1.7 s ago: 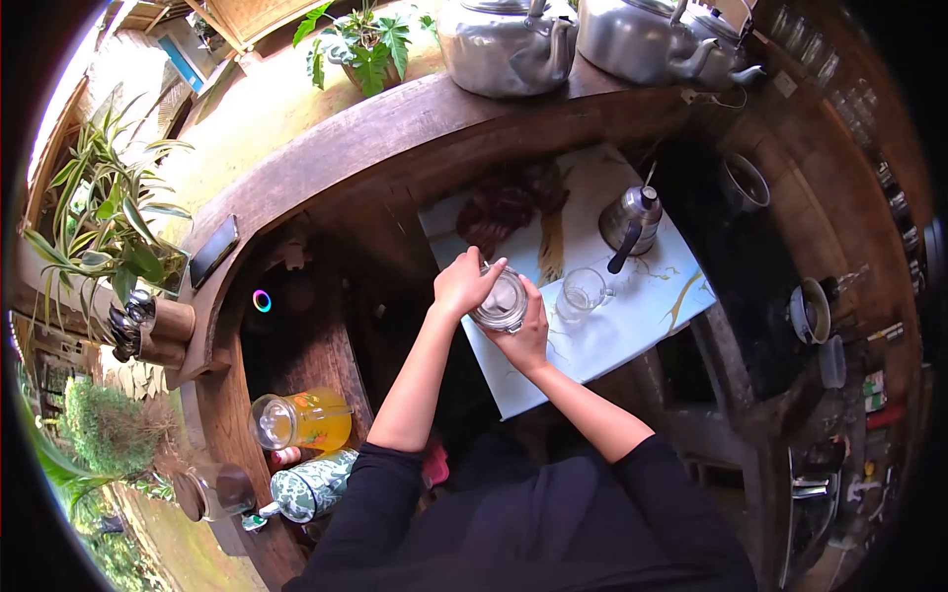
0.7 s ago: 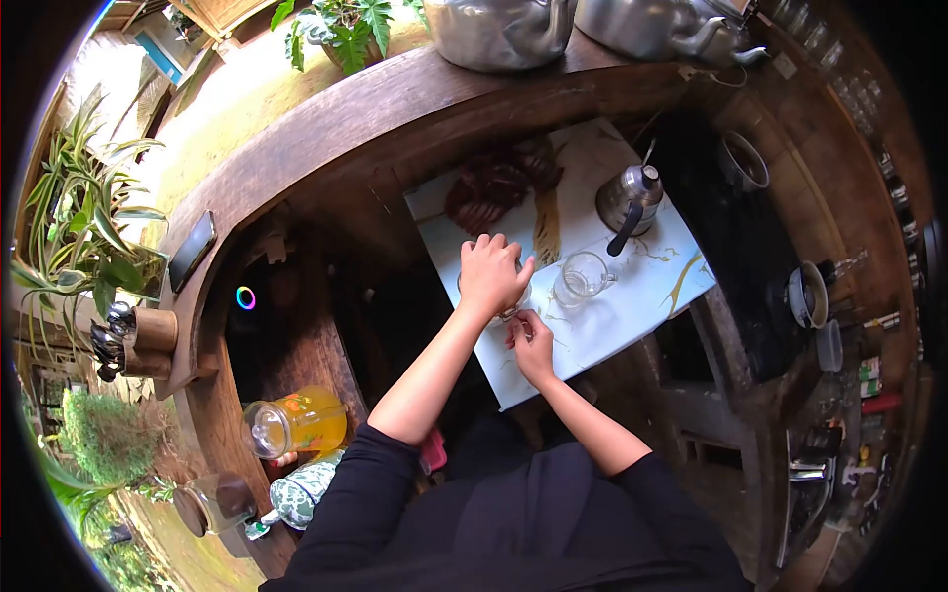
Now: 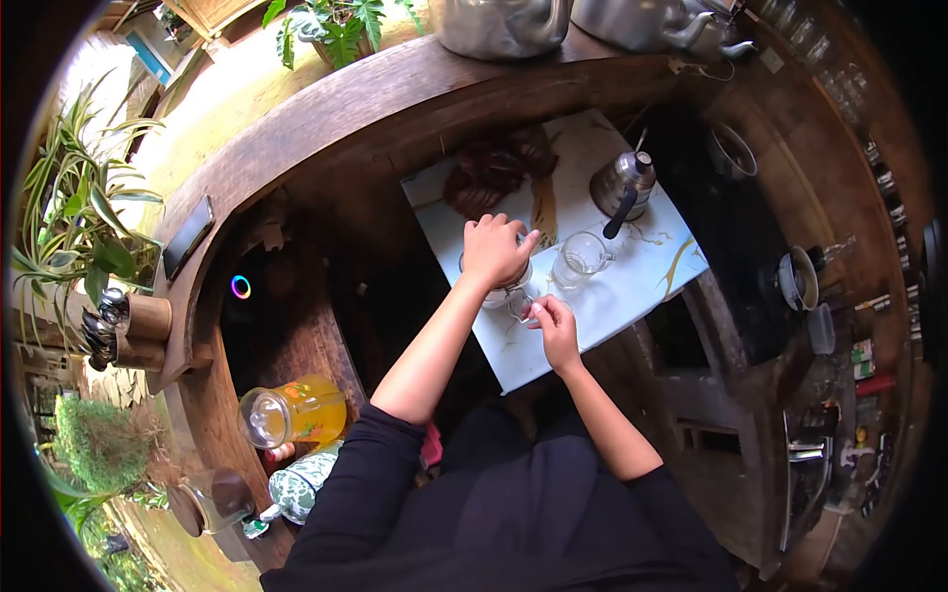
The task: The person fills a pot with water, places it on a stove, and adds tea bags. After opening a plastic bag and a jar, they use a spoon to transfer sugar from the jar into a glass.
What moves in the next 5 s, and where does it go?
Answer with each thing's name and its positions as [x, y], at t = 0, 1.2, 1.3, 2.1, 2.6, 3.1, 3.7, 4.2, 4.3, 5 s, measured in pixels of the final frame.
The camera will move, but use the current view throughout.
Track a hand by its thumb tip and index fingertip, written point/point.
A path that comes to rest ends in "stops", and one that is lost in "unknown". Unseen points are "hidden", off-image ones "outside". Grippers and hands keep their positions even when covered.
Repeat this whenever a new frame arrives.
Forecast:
glass sugar jar with hinged lid: [504, 284] [491, 253] [489, 251] [488, 245] [495, 250] [516, 263] stops
metal spoon: hidden [498, 260] [493, 255] [498, 256] [514, 241] [580, 223] [593, 230] [522, 280] [522, 282] [542, 263]
left hand: [533, 239]/[520, 235] [466, 190]/[472, 193] [465, 191]/[472, 194] [462, 196]/[470, 197] [464, 198]/[470, 197] [454, 205]/[465, 207] [470, 214]/[475, 211] [480, 222]/[481, 216] [480, 225]/[480, 217] [484, 229]/[481, 215]
right hand: [532, 307]/[529, 312] [517, 276]/[521, 266] [511, 254]/[514, 249] [504, 240]/[508, 240] [532, 208]/[535, 214] [615, 196]/[611, 208] [615, 234]/[618, 231] [532, 276]/[540, 277] [532, 278]/[539, 278] [581, 250]/[580, 262]

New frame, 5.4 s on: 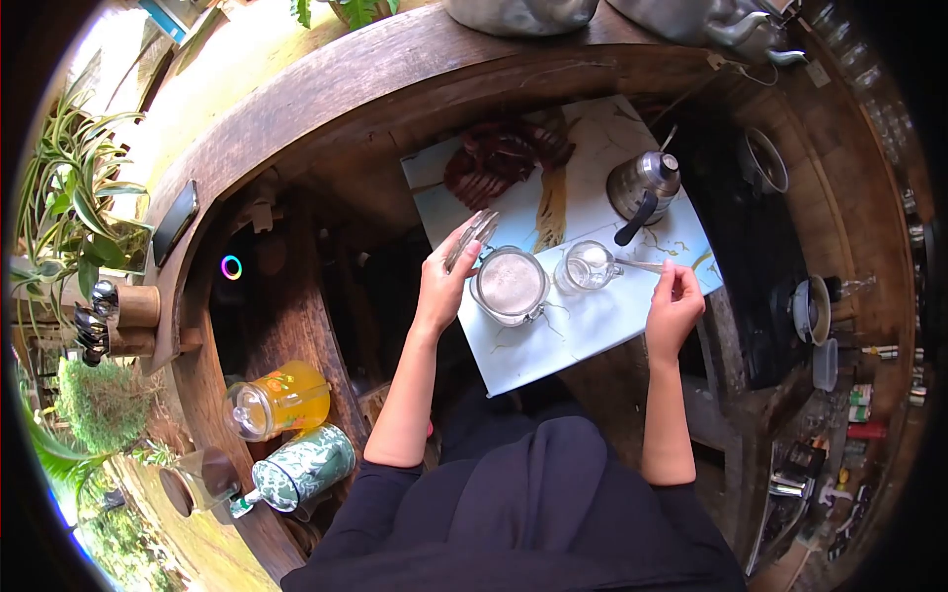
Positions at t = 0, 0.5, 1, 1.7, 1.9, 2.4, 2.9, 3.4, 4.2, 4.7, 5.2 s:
metal spoon: [622, 263] [517, 281] [515, 297] [537, 282] [559, 278] [614, 271] [523, 282] [516, 289] [571, 273] [609, 269] [526, 294]
left hand: [477, 241]/[477, 219] [480, 247]/[478, 220] [487, 257]/[482, 224] [483, 255]/[480, 224] [482, 252]/[479, 221] [482, 250]/[478, 221] [492, 261]/[486, 224] [495, 265]/[486, 226] [483, 252]/[481, 222] [484, 252]/[481, 222] [497, 265]/[490, 227]
right hand: [667, 261]/[659, 277] [529, 290]/[537, 289] [527, 292]/[533, 297] [581, 276]/[574, 291] [604, 275]/[596, 285] [635, 282]/[635, 285] [531, 289]/[537, 291] [533, 284]/[535, 292] [623, 275]/[616, 289] [634, 285]/[636, 287] [546, 304]/[545, 300]

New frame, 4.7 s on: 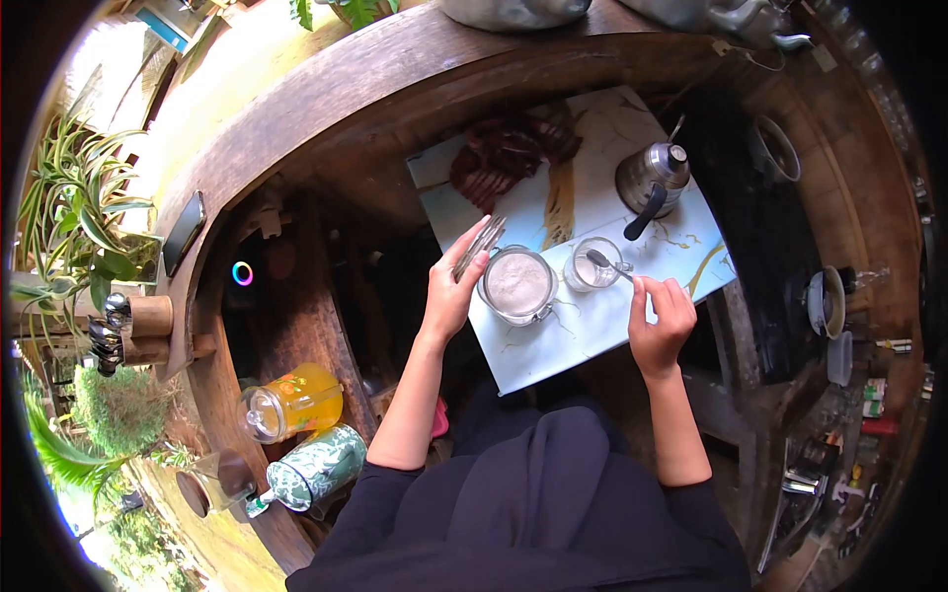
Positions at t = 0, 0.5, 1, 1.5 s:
metal spoon: [615, 268] [531, 294] hidden hidden
left hand: [487, 253]/[484, 223] [500, 266]/[493, 227] [540, 290]/[541, 254] [556, 301]/[560, 258]
right hand: [640, 284]/[642, 286] [552, 305]/[551, 300] [552, 317]/[548, 321] [553, 323]/[552, 332]

